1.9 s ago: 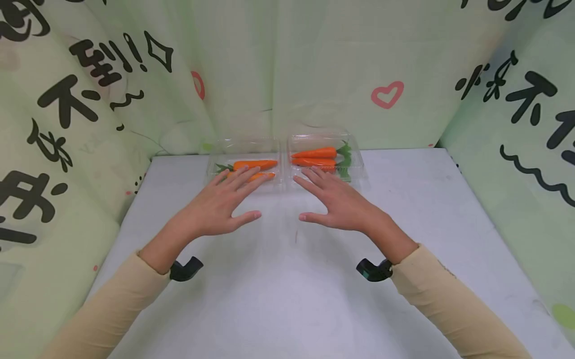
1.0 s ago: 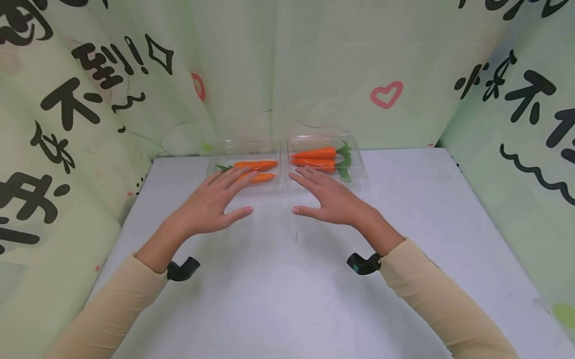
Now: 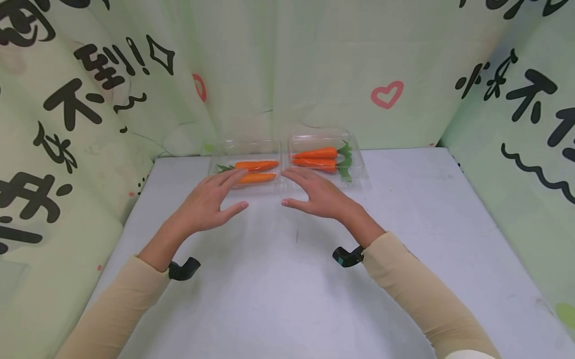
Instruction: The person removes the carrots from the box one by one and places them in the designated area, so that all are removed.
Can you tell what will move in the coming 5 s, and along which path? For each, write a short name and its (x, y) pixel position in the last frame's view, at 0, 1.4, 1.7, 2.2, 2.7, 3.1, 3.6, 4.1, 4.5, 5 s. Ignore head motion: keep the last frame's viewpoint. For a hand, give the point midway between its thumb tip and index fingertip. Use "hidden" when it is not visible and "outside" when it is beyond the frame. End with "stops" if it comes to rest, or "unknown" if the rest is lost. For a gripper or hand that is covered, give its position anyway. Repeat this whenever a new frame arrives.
right hand: (289, 188) (280, 190) (278, 189) (277, 190) (274, 189) (271, 188) (269, 186) (266, 185) stops

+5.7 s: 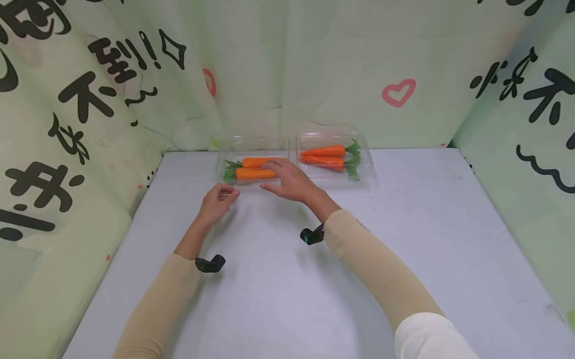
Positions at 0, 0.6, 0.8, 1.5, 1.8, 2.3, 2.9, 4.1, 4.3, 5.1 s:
left hand: (246, 191) (236, 190) (233, 190) (227, 181) (226, 180) (225, 179) (229, 176) stops

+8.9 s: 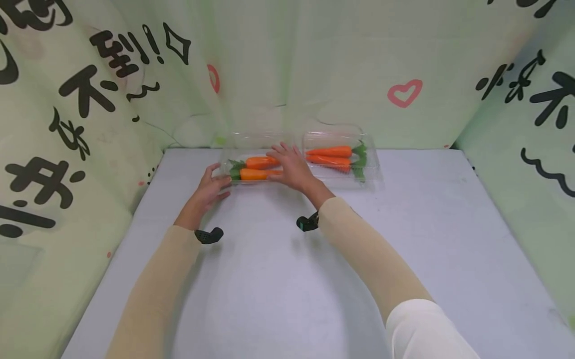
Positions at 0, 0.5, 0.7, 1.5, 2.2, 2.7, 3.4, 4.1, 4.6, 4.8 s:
right hand: (275, 166) (287, 153) (294, 148) (287, 155) (272, 167) (271, 174) stops

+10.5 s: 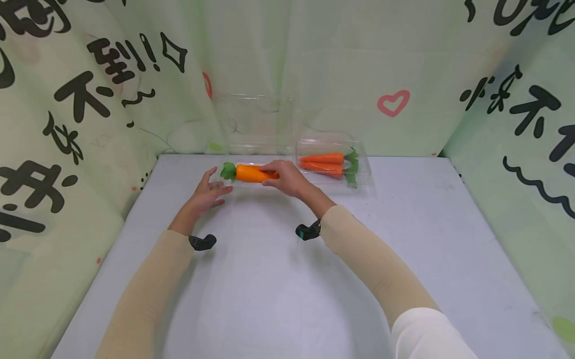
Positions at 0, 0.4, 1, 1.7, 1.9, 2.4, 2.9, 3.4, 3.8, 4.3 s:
light orange carrot with green leaves: (251, 175) (256, 174) (260, 175) (268, 175) (271, 175) (280, 175) (292, 177) (305, 179) (310, 180) (318, 182)
right hand: (268, 177) (273, 177) (276, 178) (285, 178) (289, 178) (297, 179) (309, 182) (321, 184) (326, 185) (334, 186)

